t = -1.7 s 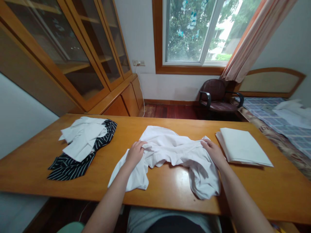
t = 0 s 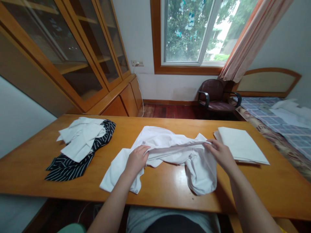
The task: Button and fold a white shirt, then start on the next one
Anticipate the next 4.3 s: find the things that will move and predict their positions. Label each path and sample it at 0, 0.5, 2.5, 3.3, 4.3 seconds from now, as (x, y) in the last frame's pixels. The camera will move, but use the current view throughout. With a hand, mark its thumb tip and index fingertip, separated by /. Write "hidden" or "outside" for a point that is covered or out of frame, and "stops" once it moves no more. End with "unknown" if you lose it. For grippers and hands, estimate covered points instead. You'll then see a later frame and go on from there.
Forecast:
white button-up shirt: (168, 152) (167, 150) (167, 162) (171, 156) (170, 158)
left hand: (146, 152)/(151, 148) (140, 145)/(140, 147) (155, 132)/(156, 129) (151, 139)/(151, 137) (130, 154)/(130, 150)
right hand: (205, 144)/(204, 145) (210, 140)/(210, 140) (183, 141)/(176, 150) (211, 129)/(214, 124) (190, 148)/(189, 145)

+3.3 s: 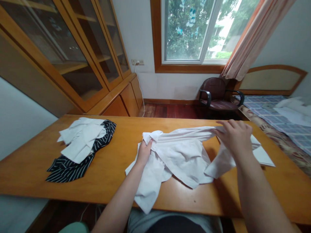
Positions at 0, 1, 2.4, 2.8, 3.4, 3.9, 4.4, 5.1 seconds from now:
white button-up shirt: (173, 157) (172, 159) (169, 163) (167, 165) (167, 168) (171, 163) stops
left hand: (152, 139)/(152, 137) (131, 155)/(131, 151) (160, 138)/(162, 131) (158, 142)/(161, 137) (159, 139)/(160, 140) (166, 135)/(168, 132) (166, 136)/(167, 135) (165, 134)/(166, 135)
right hand: (214, 129)/(217, 124) (191, 149)/(191, 146) (196, 151)/(195, 149) (170, 145)/(166, 141) (171, 148)/(168, 147) (178, 142)/(173, 137) (175, 141)/(172, 136) (171, 139)/(172, 140)

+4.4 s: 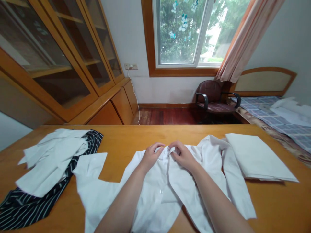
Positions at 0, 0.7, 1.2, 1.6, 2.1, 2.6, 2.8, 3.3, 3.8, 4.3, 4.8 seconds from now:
left hand: (163, 148)/(165, 147) (161, 146)/(163, 146) (161, 151)/(164, 147) (165, 155)/(167, 151) (164, 157)/(167, 154) (162, 152)/(164, 151) (162, 152)/(165, 151) (166, 155)/(168, 152) (167, 154)/(168, 153) stops
right hand: (174, 153)/(170, 148) (169, 152)/(170, 153) (172, 151)/(172, 151) (171, 150)/(171, 151) (171, 152)/(171, 154) (169, 156)/(168, 156) (169, 156)/(168, 157) (170, 154)/(169, 155) (170, 155)/(169, 156) (169, 154)/(169, 155) (170, 153)/(171, 152)

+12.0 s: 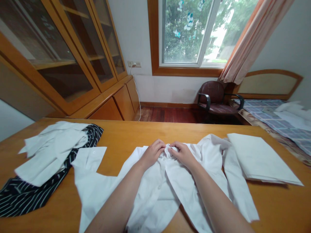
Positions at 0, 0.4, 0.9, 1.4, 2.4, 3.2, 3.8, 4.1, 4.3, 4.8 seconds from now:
left hand: (165, 148)/(167, 151) (164, 148)/(167, 150) (165, 148)/(166, 150) (165, 148)/(167, 151) (166, 148)/(166, 149) (165, 150)/(165, 149) (164, 149)/(163, 144) stops
right hand: (169, 149)/(169, 149) (168, 149)/(169, 149) (168, 150)/(168, 149) (168, 149)/(168, 150) (168, 150)/(169, 150) (168, 149)/(167, 150) (173, 145)/(173, 143) (177, 144)/(176, 145) (175, 146)/(175, 145) (168, 149)/(167, 144)

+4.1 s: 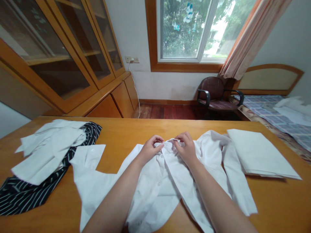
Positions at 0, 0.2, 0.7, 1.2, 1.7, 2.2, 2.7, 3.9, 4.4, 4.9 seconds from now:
right hand: (176, 141)/(176, 141) (174, 143)/(174, 142) (168, 146)/(166, 141) (168, 145)/(166, 143) (169, 144)/(168, 145) (170, 144)/(168, 145) (169, 144)/(168, 145) (165, 147)/(167, 146) stops

